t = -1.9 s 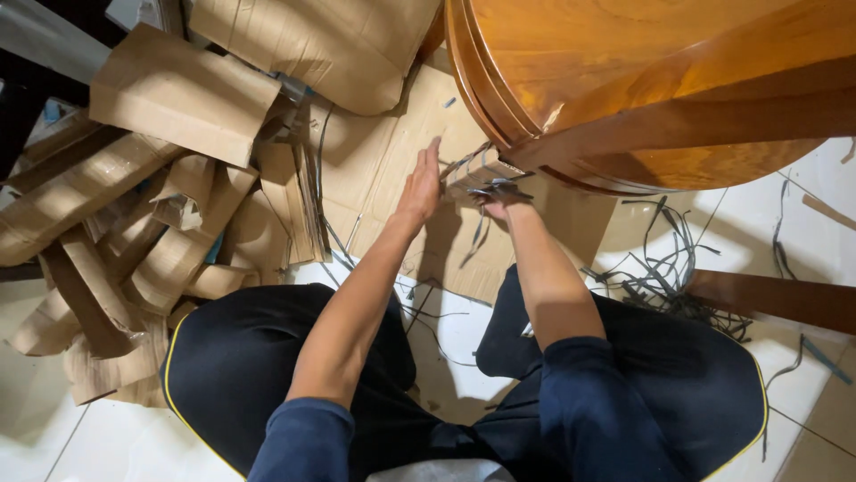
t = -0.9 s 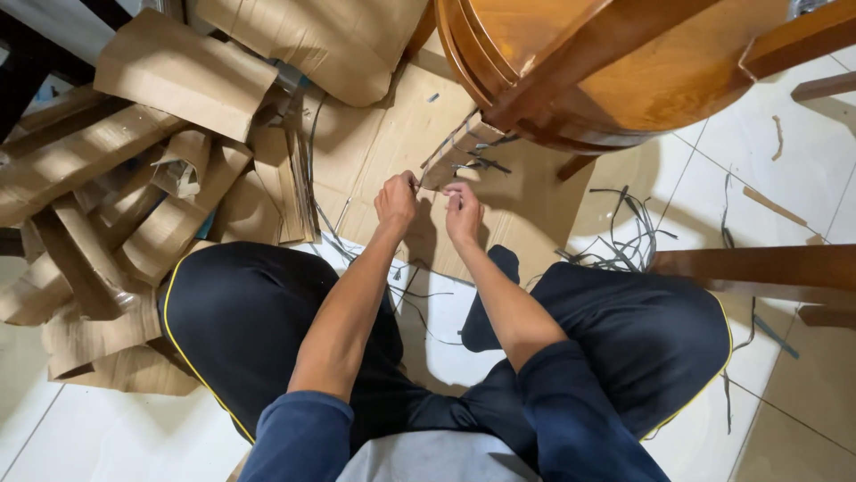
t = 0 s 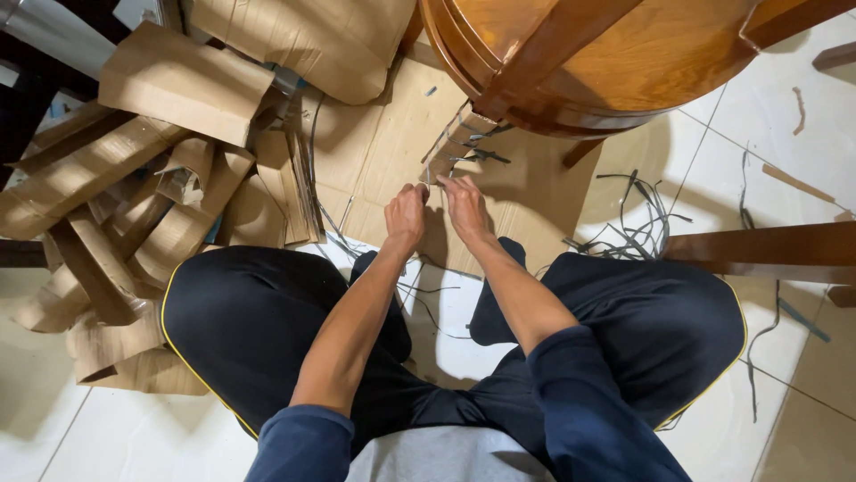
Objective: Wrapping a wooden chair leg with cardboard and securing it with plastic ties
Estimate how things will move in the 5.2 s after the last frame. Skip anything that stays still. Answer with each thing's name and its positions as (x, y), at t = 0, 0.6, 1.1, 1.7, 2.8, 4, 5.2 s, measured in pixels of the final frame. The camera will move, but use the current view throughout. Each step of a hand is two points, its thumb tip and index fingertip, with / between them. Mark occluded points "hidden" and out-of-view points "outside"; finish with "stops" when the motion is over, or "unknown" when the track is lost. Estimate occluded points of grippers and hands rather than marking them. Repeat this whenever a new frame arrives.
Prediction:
black plastic tie: (432, 185) (437, 185) (441, 180) (443, 181) (453, 176) (452, 188) (454, 192)
left hand: (419, 200)/(426, 201) (431, 195)/(434, 190) (439, 183)/(431, 175) (441, 179)/(434, 184) (425, 170)/(426, 175) (451, 185)/(449, 182) (453, 190)/(448, 186)
right hand: (446, 187)/(436, 180) (444, 190)/(435, 184) (447, 187)/(445, 181) (450, 188)/(447, 185) (482, 173)/(478, 171) (458, 186)/(454, 187) (458, 182)/(461, 184)

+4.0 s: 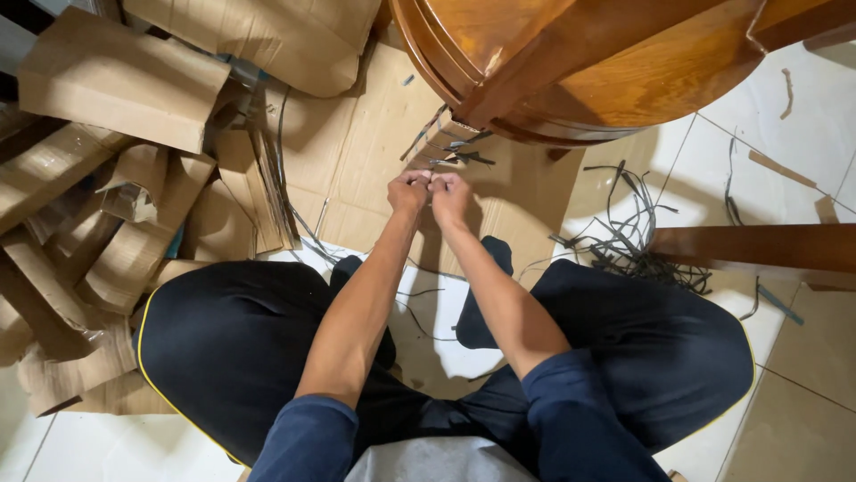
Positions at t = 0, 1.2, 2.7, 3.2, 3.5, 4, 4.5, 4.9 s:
left hand: (429, 176)/(427, 173) (431, 182)/(426, 177) (414, 179)/(415, 176) (420, 180)/(417, 176) (421, 179)/(416, 176) (411, 175)/(412, 175) (402, 196)/(400, 187) (318, 45)/(303, 32)
right hand: (436, 180)/(432, 180) (435, 176)/(439, 177) (424, 181)/(423, 176) (425, 175)/(426, 171) (430, 178)/(427, 174) (438, 177)/(435, 178) (469, 189)/(464, 198) (563, 180)/(572, 180)

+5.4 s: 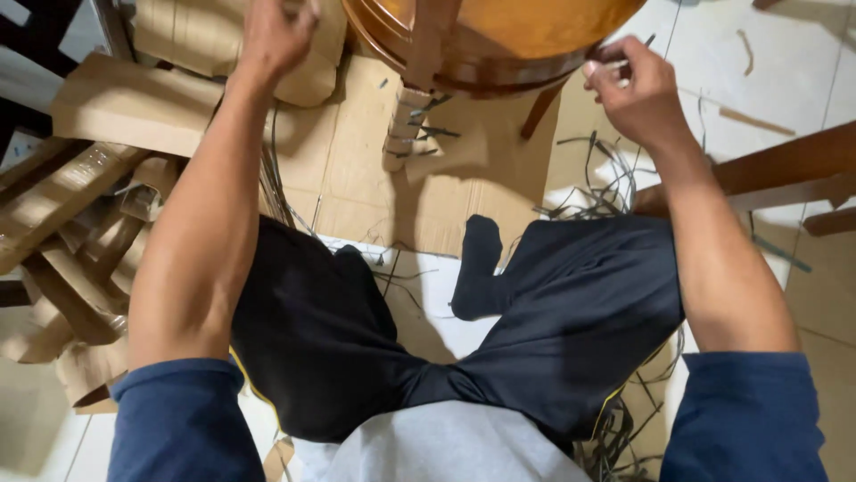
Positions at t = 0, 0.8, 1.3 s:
left hand: (314, 6)/outside outside outside
right hand: (593, 65)/(596, 66) (573, 56)/(565, 80) (610, 31)/(575, 48)

